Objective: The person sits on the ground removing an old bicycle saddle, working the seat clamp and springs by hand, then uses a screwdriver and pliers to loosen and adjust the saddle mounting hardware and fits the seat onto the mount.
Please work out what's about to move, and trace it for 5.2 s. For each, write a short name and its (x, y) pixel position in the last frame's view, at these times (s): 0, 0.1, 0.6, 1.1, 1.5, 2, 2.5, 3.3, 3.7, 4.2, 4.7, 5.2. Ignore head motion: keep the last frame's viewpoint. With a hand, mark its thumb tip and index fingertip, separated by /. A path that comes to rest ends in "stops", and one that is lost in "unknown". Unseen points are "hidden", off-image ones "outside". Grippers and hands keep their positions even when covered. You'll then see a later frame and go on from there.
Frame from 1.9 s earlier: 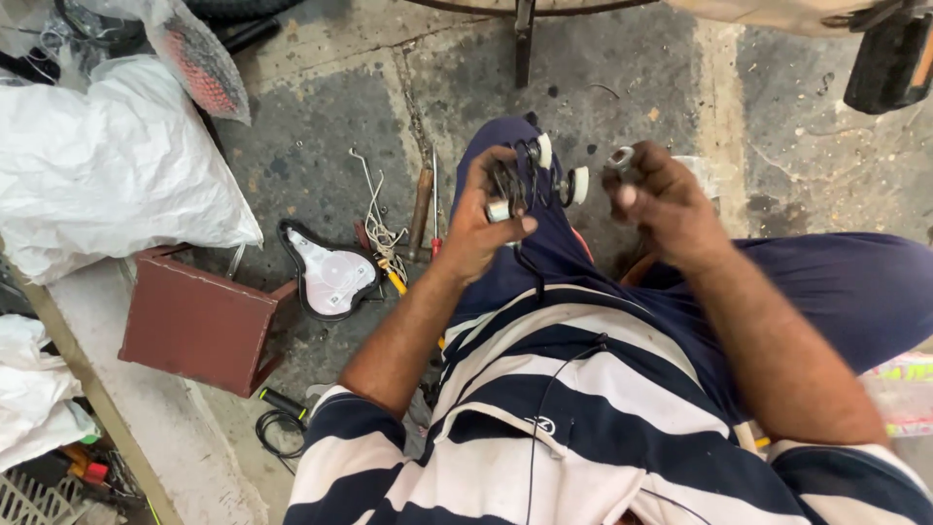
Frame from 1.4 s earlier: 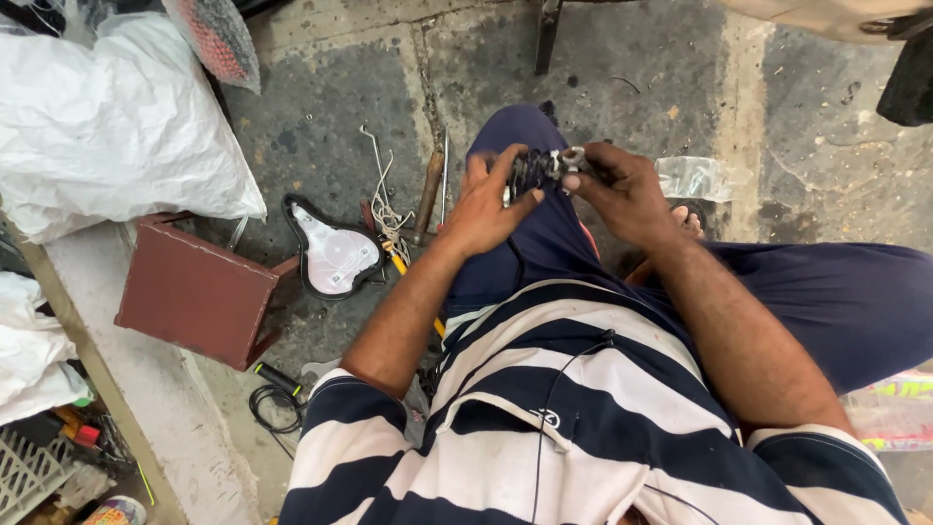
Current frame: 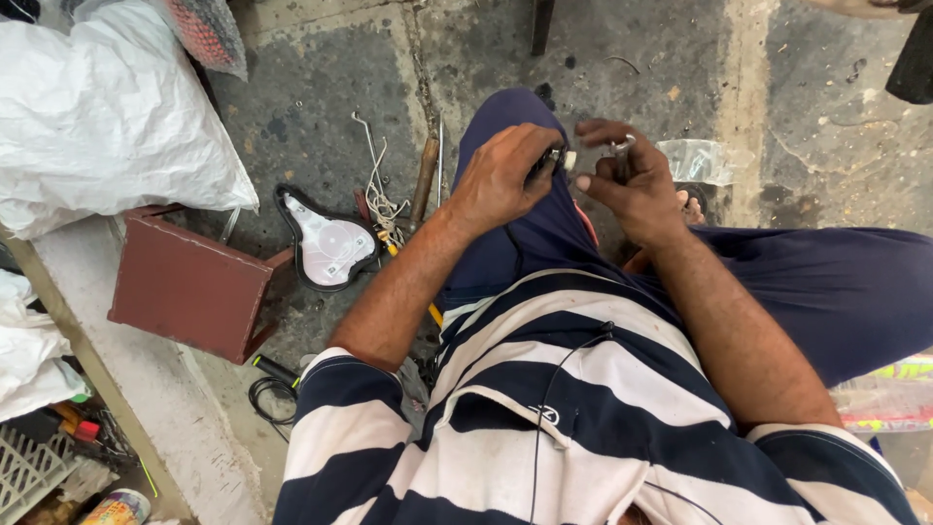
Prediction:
small open-ended wrench: (621, 150) (593, 142) (647, 154) (660, 112) (646, 126) (627, 144) (605, 147) (614, 145) (625, 140) (605, 136) (627, 139) (613, 148)
left hand: (549, 168)/(556, 139) (551, 167)/(558, 139) (546, 166)/(555, 137) (552, 169)/(559, 140) (552, 165)/(559, 135) (553, 171)/(567, 133) stops
right hand: (584, 174)/(586, 146) (584, 168)/(584, 141) (590, 170)/(594, 155) (637, 129)/(632, 128) (637, 132)/(632, 132) (598, 143)/(593, 167) (575, 168)/(581, 156) (602, 156)/(581, 162) (585, 167)/(593, 145) (590, 155)/(584, 148) (584, 167)/(596, 141) (575, 165)/(576, 147)

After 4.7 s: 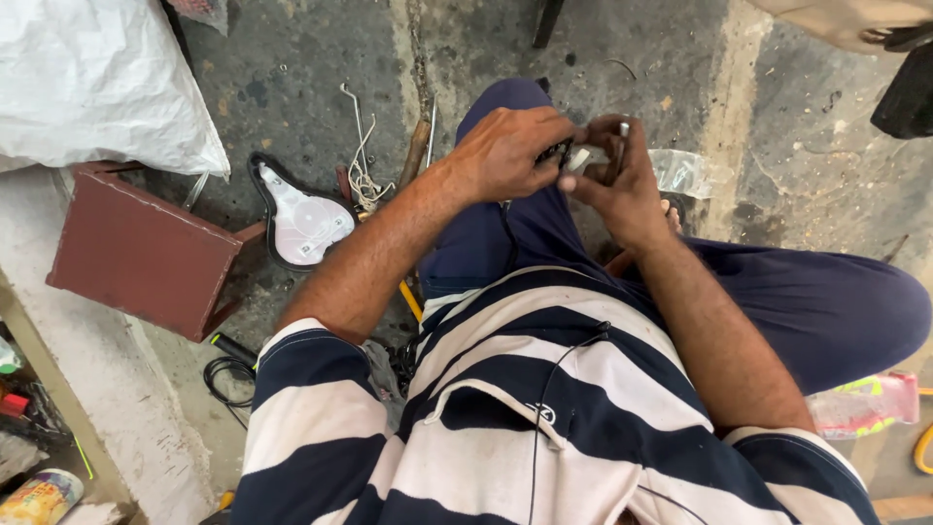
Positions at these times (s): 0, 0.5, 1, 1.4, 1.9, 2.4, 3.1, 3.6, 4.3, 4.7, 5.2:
metal saddle frame with coil springs: (548, 156) (548, 156) (548, 156) (548, 156) (547, 155) (545, 155) (489, 168) (477, 179) (470, 199) (479, 202) (503, 196)
small open-ended wrench: (622, 143) (608, 151) (587, 145) (595, 152) (592, 136) (586, 146) (549, 138) (580, 133) (498, 151) (497, 145) (512, 149)
white round spacer: (577, 159) (576, 163) (572, 164) (575, 165) (573, 169) (577, 181) hidden hidden hidden hidden hidden
white round spacer: hidden hidden hidden hidden hidden hidden (537, 131) (499, 116) (440, 146) (448, 147) (476, 137)
left hand: (562, 161)/(575, 133) (559, 163)/(568, 135) (556, 161)/(570, 132) (561, 165)/(569, 134) (552, 165)/(564, 132) (549, 161)/(558, 131) (477, 162)/(476, 129) (443, 180)/(435, 149) (439, 181)/(456, 179) (455, 182)/(471, 184) (350, 150)/(364, 164)
right hand: (579, 166)/(591, 142) (569, 164)/(572, 145) (585, 163)/(575, 152) (565, 173)/(576, 146) (587, 147)/(580, 154) (572, 143)/(572, 141) (522, 160)/(544, 140) (542, 158)/(568, 149) (469, 180)/(485, 166) (470, 186)/(490, 165) (498, 160)/(497, 161)

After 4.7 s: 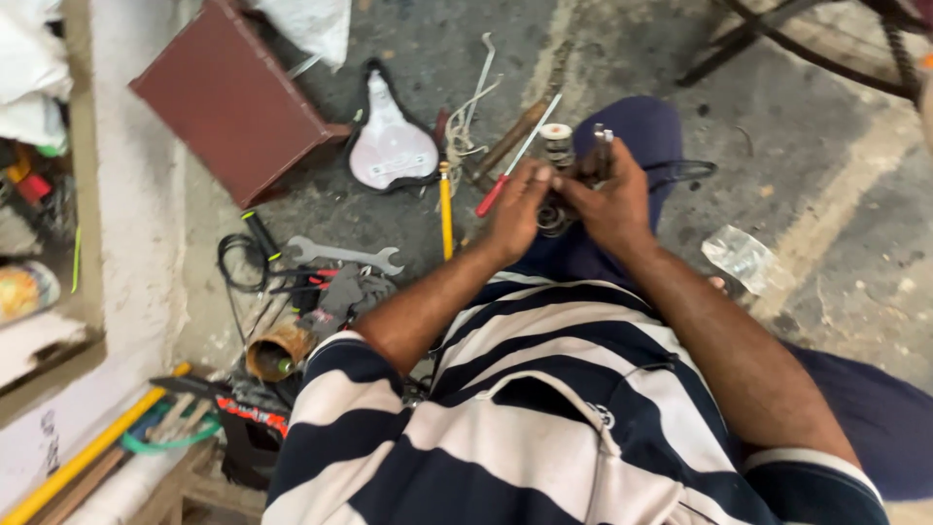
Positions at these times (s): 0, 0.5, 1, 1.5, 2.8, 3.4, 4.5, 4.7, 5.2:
metal saddle frame with coil springs: (557, 197) (582, 202) (562, 212) (579, 210) (620, 181) (650, 236) (612, 214) (608, 220) (599, 225)
small open-ended wrench: (602, 152) (613, 163) (605, 170) (624, 173) (701, 217) (696, 223) (685, 208) (681, 215) (671, 232)
white round spacer: hidden hidden (598, 192) (571, 159) (414, 73) stops
white round spacer: (555, 133) (585, 136) (565, 141) (581, 138) (666, 153) (707, 200) (644, 216) (641, 219) (638, 228)
left hand: (545, 168)/(556, 178) (452, 94)/(455, 114) (552, 126)/(545, 103) (569, 170)/(570, 150) (651, 185)/(663, 126) (672, 220)/(716, 176) (628, 233)/(639, 205) (625, 237)/(634, 207) (622, 246)/(633, 213)
right hand: (557, 178)/(586, 168) (595, 166)/(592, 167) (608, 164)/(592, 170) (623, 159)/(613, 160) (692, 216)/(704, 195) (693, 240)/(696, 229) (649, 231)/(653, 200) (652, 239)/(658, 193) (642, 256)/(648, 208)

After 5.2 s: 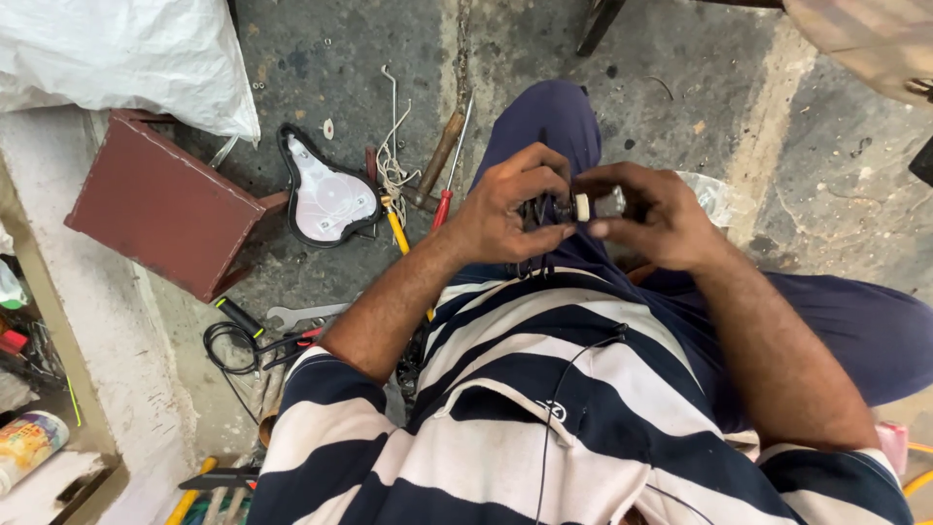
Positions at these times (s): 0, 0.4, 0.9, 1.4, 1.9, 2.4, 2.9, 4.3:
metal saddle frame with coil springs: (539, 219) (550, 197) (553, 192) (558, 195) (555, 190) (560, 192) (559, 193) (594, 199)
small open-ended wrench: (614, 201) (614, 185) (612, 193) (619, 185) (614, 182) (633, 176) (635, 188) (648, 175)
white round spacer: (582, 207) (573, 204) (577, 197) (585, 202) (584, 200) (586, 201) (584, 202) (622, 180)
left hand: (568, 231)/(566, 199) (553, 215)/(564, 187) (559, 207)/(566, 180) (561, 209)/(572, 185) (562, 205)/(570, 184) (563, 205)/(574, 186) (563, 207)/(572, 186) (598, 199)/(605, 167)
right hand: (594, 232)/(585, 185) (582, 205)/(576, 191) (582, 228)/(593, 176) (589, 221)/(600, 174) (597, 211)/(602, 186) (600, 221)/(609, 176) (600, 220)/(615, 167) (621, 195)/(633, 179)

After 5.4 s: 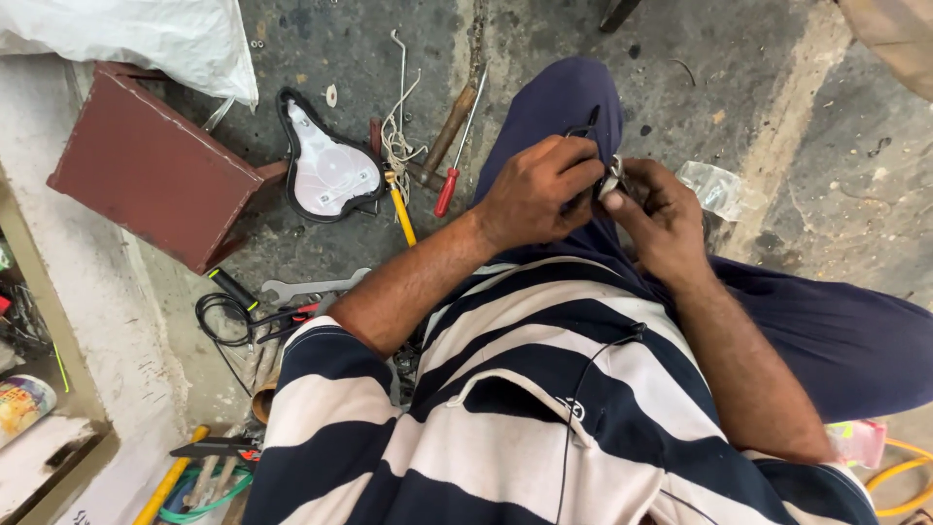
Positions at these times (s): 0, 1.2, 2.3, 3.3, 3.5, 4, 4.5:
metal saddle frame with coil springs: (583, 175) (581, 174) (580, 173) (579, 178) (576, 179) (577, 179) (515, 181)
small open-ended wrench: (618, 169) (617, 164) (622, 170) (625, 169) (621, 173) (593, 160) (618, 121)
white round spacer: (608, 185) (607, 182) (608, 190) (605, 201) (600, 198) (592, 176) (585, 155)
left hand: (589, 195)/(601, 171) (585, 193)/(593, 164) (588, 192)/(591, 172) (581, 202)/(593, 176) (582, 197)/(589, 170) (569, 197)/(581, 166) (510, 205)/(507, 166)
right hand: (608, 198)/(610, 173) (607, 201)/(612, 164) (599, 201)/(607, 174) (612, 172)/(598, 188) (605, 169)/(593, 179) (595, 144)/(573, 147) (594, 127)/(586, 131)

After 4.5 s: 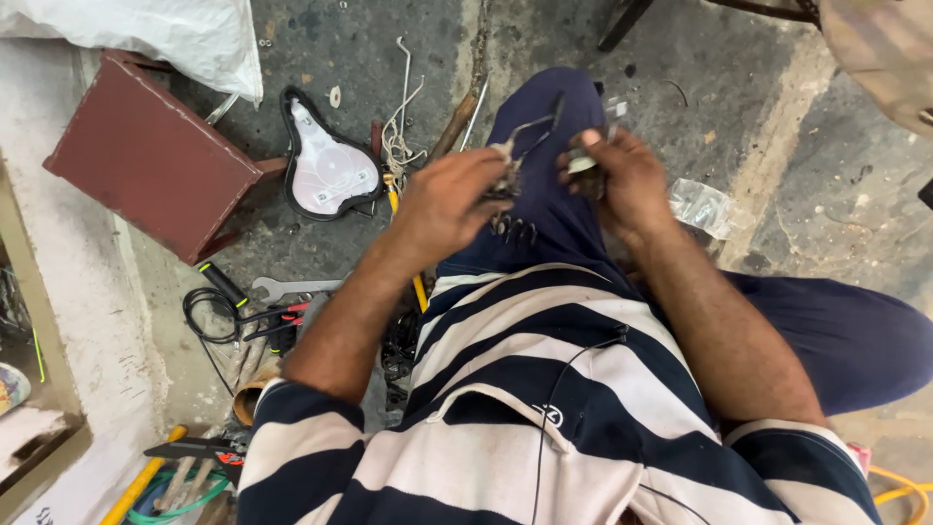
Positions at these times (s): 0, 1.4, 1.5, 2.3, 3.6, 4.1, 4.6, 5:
metal saddle frame with coil springs: (510, 182) (628, 113) (613, 107) (555, 120) (573, 131) (658, 178) (623, 176) (593, 199)
small open-ended wrench: (612, 131) hidden hidden hidden hidden (601, 249) (601, 249) hidden
black bicycle saddle with white underside: (331, 168) (331, 168) (331, 168) (331, 168) (331, 168) (331, 168) (374, 171) (405, 174)
left hand: (505, 206)/(503, 167) (310, 104)/(296, 86) (366, 85)/(349, 71) (546, 106)/(566, 81) (457, 60)/(442, 47) (338, 89)/(297, 83) unknown
right hand: (590, 136)/(582, 140) (616, 150)/(626, 118) (617, 116)/(626, 114) (584, 125)/(596, 124) (586, 136)/(592, 104) (647, 187)/(667, 153) (617, 167)/(640, 144) (596, 165)/(613, 151)

